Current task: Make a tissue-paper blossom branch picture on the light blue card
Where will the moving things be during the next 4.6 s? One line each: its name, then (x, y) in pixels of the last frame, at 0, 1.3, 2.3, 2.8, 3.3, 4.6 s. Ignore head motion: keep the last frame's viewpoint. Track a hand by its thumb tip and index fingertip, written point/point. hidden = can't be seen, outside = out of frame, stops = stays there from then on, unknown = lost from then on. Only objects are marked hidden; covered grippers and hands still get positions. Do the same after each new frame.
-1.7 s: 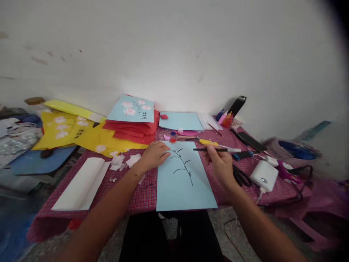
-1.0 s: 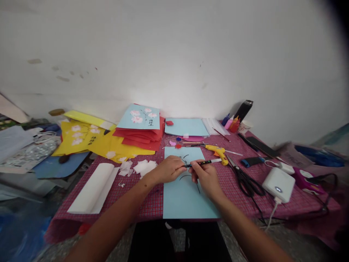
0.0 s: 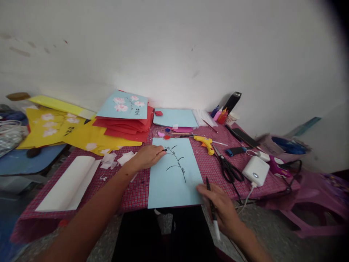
black brush pen with white end: (213, 209) (210, 177) (178, 193) (182, 195) (178, 198) (210, 175)
right hand: (208, 201)/(199, 192) (199, 176)/(195, 172) (170, 193)/(165, 186) (173, 195)/(169, 189) (171, 197)/(164, 189) (200, 175)/(198, 172)

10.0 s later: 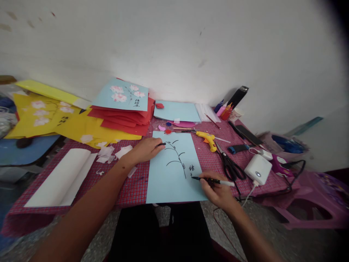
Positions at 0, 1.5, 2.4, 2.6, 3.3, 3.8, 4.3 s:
black brush pen with white end: (213, 180) (216, 176) (219, 187) (216, 188) (217, 189) (220, 185) (224, 185)
right hand: (202, 181)/(200, 178) (205, 176)/(203, 174) (206, 186)/(204, 182) (205, 186)/(202, 182) (205, 188)/(203, 186) (207, 184)/(205, 183) (211, 182)/(209, 181)

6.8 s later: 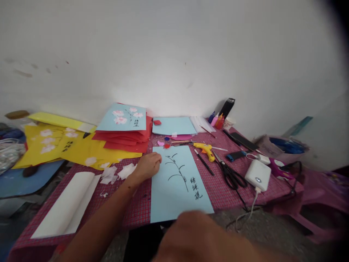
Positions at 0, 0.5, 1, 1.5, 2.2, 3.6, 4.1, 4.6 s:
black brush pen with white end: (205, 164) (205, 164) (205, 163) (206, 153) (207, 142) stops
black pen cap: (196, 152) (196, 152) (197, 152) (196, 146) (196, 138) stops

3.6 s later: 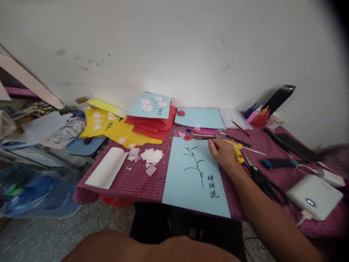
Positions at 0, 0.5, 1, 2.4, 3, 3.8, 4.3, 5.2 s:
thin pointed craft stick: (203, 138) (203, 138) hidden (200, 124) (178, 142) (170, 124) (200, 127) (220, 129)
pale pink tissue square: (151, 170) (151, 170) (151, 169) (167, 138) (146, 128) (156, 131) (182, 133) (201, 135)

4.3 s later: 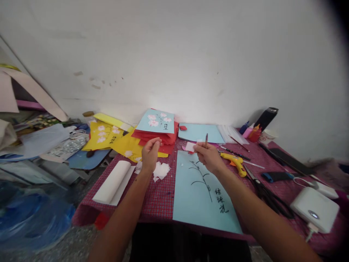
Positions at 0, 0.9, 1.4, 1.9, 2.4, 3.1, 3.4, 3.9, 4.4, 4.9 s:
thin pointed craft stick: (206, 142) (228, 144) (225, 145) (230, 145) (217, 148) (204, 149) (201, 149) (202, 150) (201, 153) (200, 153)
pale pink tissue square: (190, 147) (209, 149) (206, 149) (212, 148) (205, 154) (186, 150) (186, 151) (188, 153) stops
left hand: (159, 142)/(159, 138) (206, 161)/(207, 164) (148, 167)/(148, 161) (140, 157)/(140, 161) (190, 161)/(189, 146) (188, 150)/(187, 152) (188, 151)/(187, 152) (190, 152)/(190, 153) (192, 153)/(193, 154) (195, 156)/(195, 152)
right hand: (194, 146)/(198, 149) (216, 149)/(214, 151) (214, 150)/(215, 151) (220, 149)/(221, 149) (205, 153)/(206, 158) (202, 155)/(201, 147) (204, 153)/(200, 149) (210, 148)/(203, 148) (201, 154)/(195, 154) (204, 151)/(198, 152)

